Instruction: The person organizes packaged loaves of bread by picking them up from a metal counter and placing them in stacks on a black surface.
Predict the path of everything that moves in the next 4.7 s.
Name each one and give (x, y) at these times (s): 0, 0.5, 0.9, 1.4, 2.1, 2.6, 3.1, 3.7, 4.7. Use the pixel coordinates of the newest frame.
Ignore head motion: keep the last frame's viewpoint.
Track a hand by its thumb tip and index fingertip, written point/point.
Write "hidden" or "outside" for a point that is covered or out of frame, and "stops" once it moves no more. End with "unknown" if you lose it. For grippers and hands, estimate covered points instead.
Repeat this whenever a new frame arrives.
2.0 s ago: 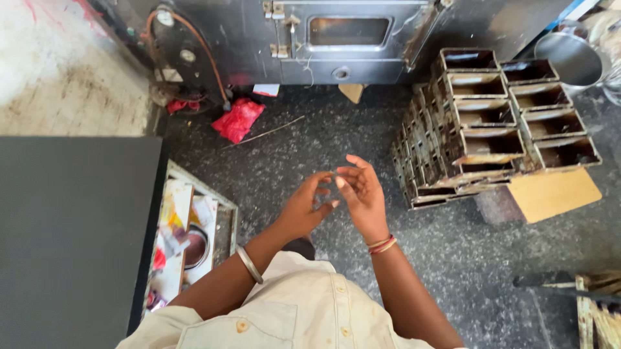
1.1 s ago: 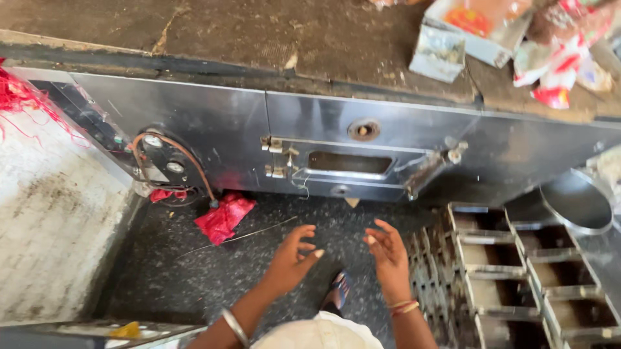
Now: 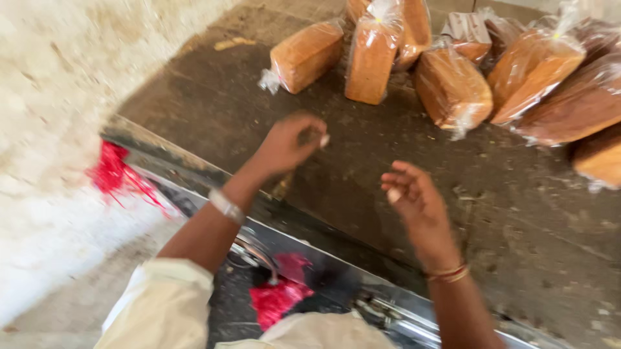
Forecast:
bagged bread loaf: (306, 56) (322, 54) (327, 56) (289, 154) outside outside outside hidden hidden
bagged bread loaf: (372, 58) (384, 65) (397, 63) (345, 118) outside outside outside outside outside
left hand: (321, 142)/(320, 131) (316, 87)/(303, 46) (318, 92)/(304, 51) (295, 197)/(263, 164) outside outside outside unknown
right hand: (392, 194)/(395, 166) (384, 63)/(406, 25) (393, 74)/(433, 32) (351, 144)/(361, 89) outside/(184, 299) outside outside outside outside

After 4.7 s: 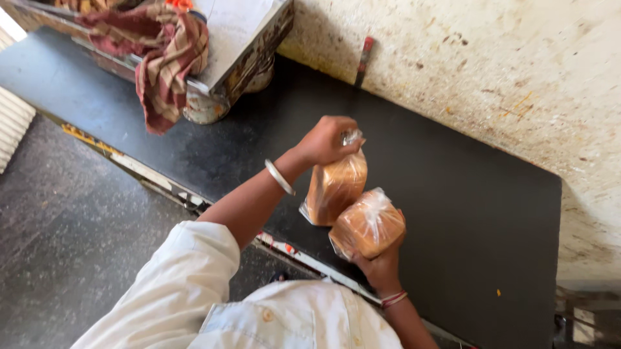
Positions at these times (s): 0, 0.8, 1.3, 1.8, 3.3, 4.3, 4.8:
bagged bread loaf: (337, 184) (338, 164) (305, 61) (299, 16) (299, 7) hidden hidden
bagged bread loaf: (367, 228) (352, 217) (308, 109) (302, 58) (280, 47) hidden hidden
left hand: (363, 143)/(357, 130) (325, 203)/(319, 160) (286, 140)/(284, 125) (277, 131)/(278, 120) (277, 134)/(274, 114) outside outside
right hand: (351, 250)/(395, 215) (346, 252)/(363, 235) (306, 147)/(337, 133) (304, 97)/(324, 86) (318, 141)/(335, 130) outside outside

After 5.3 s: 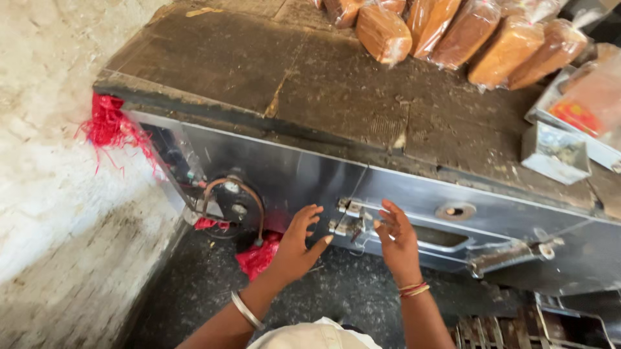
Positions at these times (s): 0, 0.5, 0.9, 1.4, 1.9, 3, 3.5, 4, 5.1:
bagged bread loaf: (383, 34) (383, 34) (417, 51) (405, 54) (298, 132) outside outside outside hidden
left hand: (327, 240)/(317, 209) (358, 178)/(352, 159) (355, 173)/(348, 154) (320, 193)/(309, 178) (278, 259)/(254, 233) outside outside outside unknown
right hand: (377, 226)/(384, 203) (424, 83)/(436, 65) (401, 59)/(401, 60) (404, 70)/(404, 66) (334, 125)/(337, 115) outside outside outside unknown

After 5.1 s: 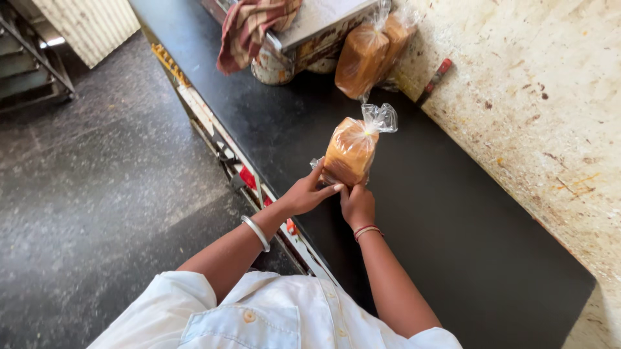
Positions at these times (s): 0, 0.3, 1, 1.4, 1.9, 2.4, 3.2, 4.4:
bagged bread loaf: (349, 153) (335, 106) (331, 70) (330, 63) stops
left hand: (339, 187)/(324, 156) (326, 148)/(309, 119) (308, 132)/(306, 116) (323, 167)/(328, 129) (348, 322)/(393, 298) outside outside unknown
right hand: (339, 183)/(351, 186) (326, 139)/(334, 152) (322, 104)/(348, 98) (343, 169)/(374, 165) outside outside outside unknown

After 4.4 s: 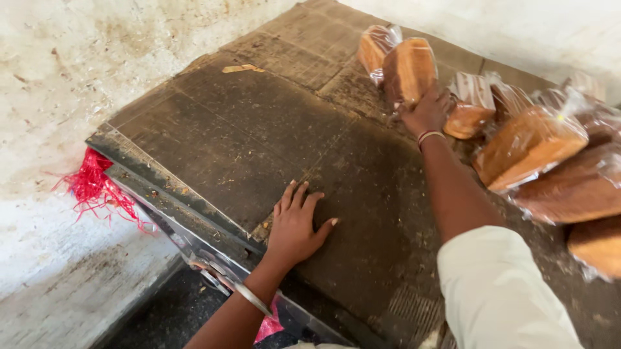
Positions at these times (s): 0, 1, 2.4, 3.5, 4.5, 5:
bagged bread loaf: (409, 73) (255, 252) outside hidden hidden hidden
left hand: (333, 222)/(319, 193) (265, 238)/(244, 205) outside unknown
right hand: (398, 107)/(436, 79) (293, 261)/(333, 224) outside unknown

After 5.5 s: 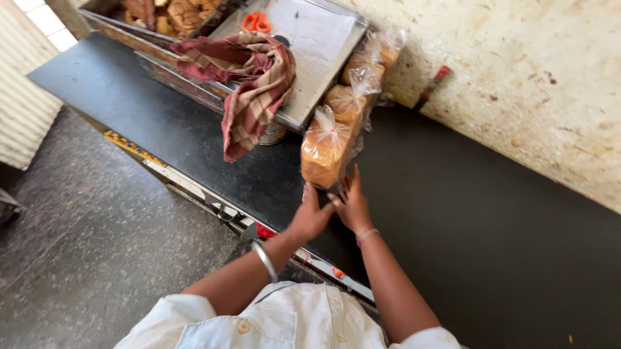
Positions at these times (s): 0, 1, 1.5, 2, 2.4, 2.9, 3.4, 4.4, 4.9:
bagged bread loaf: (325, 151) (389, 206) hidden hidden hidden hidden hidden hidden hidden
left hand: (336, 202)/(305, 179) outside outside outside unknown
right hand: (330, 195)/(355, 166) outside outside outside unknown

